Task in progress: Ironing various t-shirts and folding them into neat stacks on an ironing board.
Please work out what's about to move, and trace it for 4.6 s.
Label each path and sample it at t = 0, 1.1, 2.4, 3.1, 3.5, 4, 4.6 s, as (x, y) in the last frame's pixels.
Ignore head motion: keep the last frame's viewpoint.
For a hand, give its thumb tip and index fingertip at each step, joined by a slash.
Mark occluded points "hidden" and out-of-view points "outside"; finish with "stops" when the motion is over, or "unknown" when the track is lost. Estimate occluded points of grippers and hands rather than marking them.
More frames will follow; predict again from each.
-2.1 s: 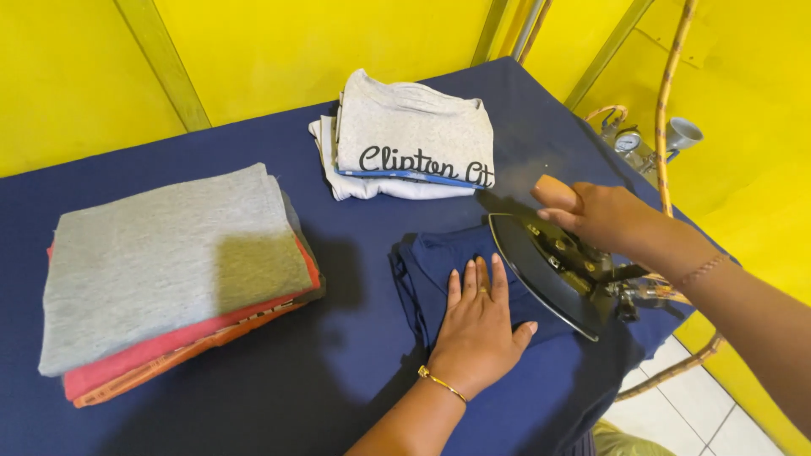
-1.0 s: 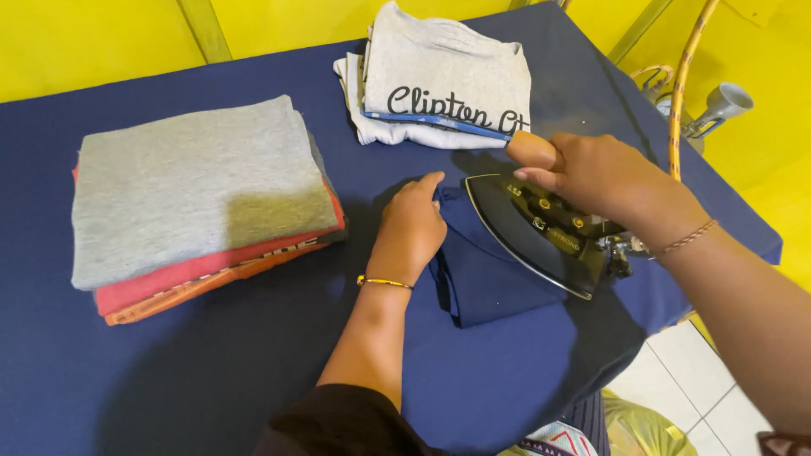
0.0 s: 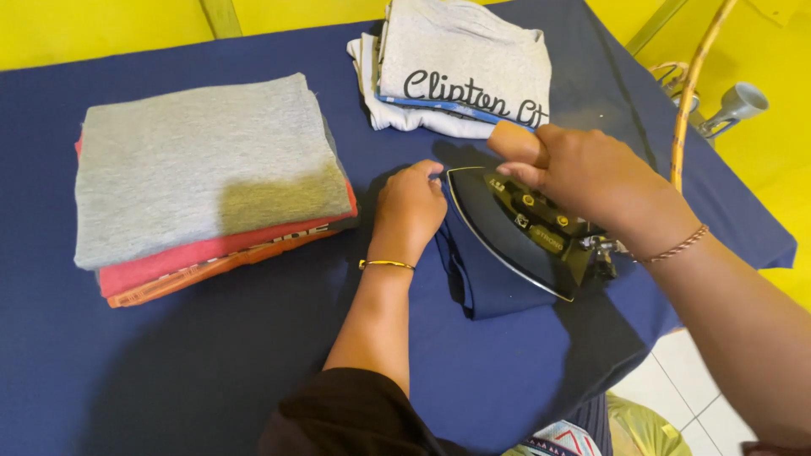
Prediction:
black steam iron with wooden handle: (528, 222) (616, 229) (639, 158) stops
navy blue t-shirt: (497, 260) (533, 246) (544, 238) (530, 241) (543, 243) (216, 101) (224, 154)
left hand: (431, 181)/(440, 169) (530, 237)/(501, 191) (565, 273)/(549, 224) (523, 280)/(499, 234) (497, 249)/(509, 205) (99, 96)/(66, 58) (137, 183)/(94, 141)
right hand: (503, 168)/(548, 168) (629, 166)/(670, 174) (642, 103)/(683, 106) (577, 220)/(593, 205) (593, 231)/(608, 184) (316, 86)/(306, 53) (312, 142)/(308, 122)

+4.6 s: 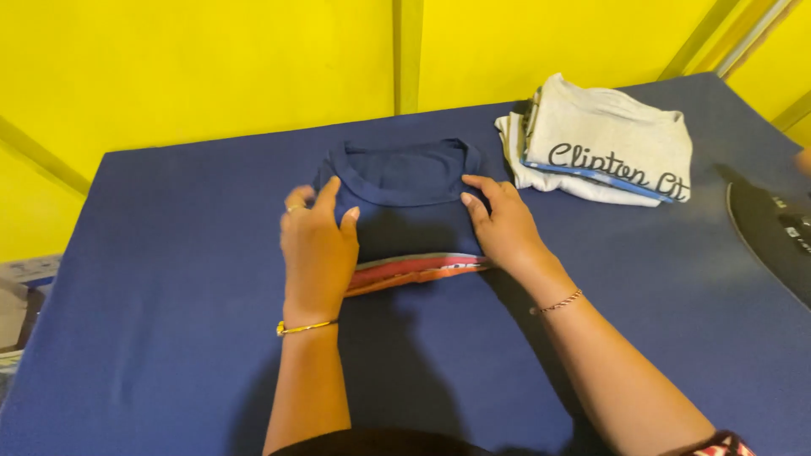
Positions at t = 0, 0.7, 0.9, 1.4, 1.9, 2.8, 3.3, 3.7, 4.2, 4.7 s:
light grey t-shirt with black script print: (608, 139) (608, 139) (608, 139) (608, 139) (619, 138) (629, 258) (673, 261) (673, 261) (648, 259) (641, 269)
left hand: (352, 215)/(333, 185) (446, 221)/(418, 190) (511, 247)/(493, 193) (648, 258)/(657, 202) (643, 179)/(644, 155) (526, 248)/(516, 190) (492, 217)/(464, 171) (506, 225)/(468, 168) (531, 223)/(485, 173) (611, 312)/(589, 262)
right hand: (469, 197)/(465, 181) (553, 235)/(547, 215) (570, 252)/(571, 235) (645, 222)/(655, 206) (646, 208)/(661, 198) (700, 221)/(720, 194) (527, 200)/(520, 183) (458, 134)/(451, 118) (594, 185)/(597, 170) (666, 253)/(699, 223)

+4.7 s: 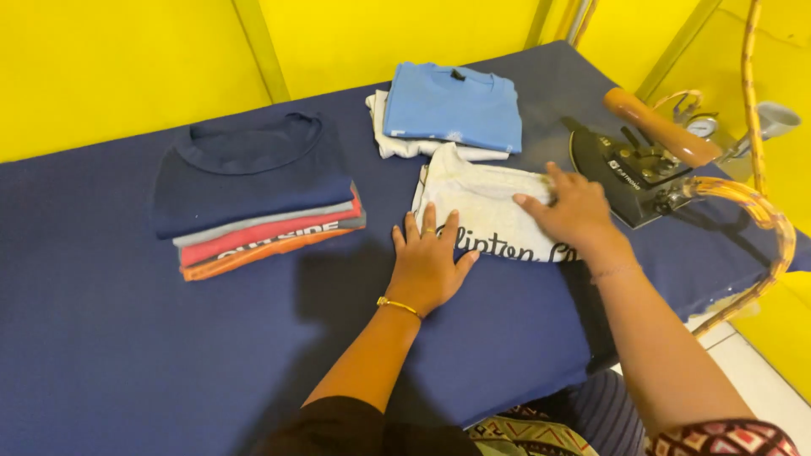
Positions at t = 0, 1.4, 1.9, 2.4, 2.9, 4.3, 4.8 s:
light grey t-shirt with black script print: (494, 213) (508, 237) (503, 238) (541, 246) (529, 263) (519, 272) (521, 272)
left hand: (474, 256)/(453, 214) (470, 247)/(455, 208) (464, 238)/(444, 202) (503, 239)/(499, 207) (486, 277)/(461, 205) (537, 182)/(537, 167) (530, 178)/(536, 175)
right hand: (519, 197)/(549, 167) (539, 215)/(541, 204) (506, 248)/(536, 223) (567, 250)/(583, 245) (456, 346)/(433, 317) (596, 235)/(620, 220) (591, 252)/(628, 225)

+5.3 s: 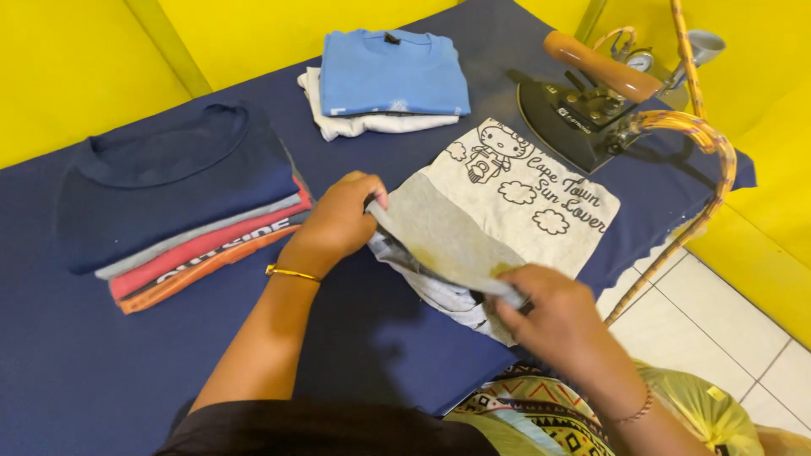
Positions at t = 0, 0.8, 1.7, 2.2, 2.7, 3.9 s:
light grey t-shirt with black script print: (488, 228) (473, 227) (451, 226) (464, 226) (458, 227) (479, 234)
left hand: (358, 219)/(382, 209) (373, 197)/(369, 185) (463, 262)/(452, 221) (461, 268)/(450, 227) (456, 269)/(447, 228) (413, 186)/(410, 149)
right hand: (493, 300)/(490, 291) (401, 282)/(409, 247) (517, 202)/(545, 182) (467, 213)/(491, 178) (449, 162)/(477, 135) (458, 155)/(485, 132)

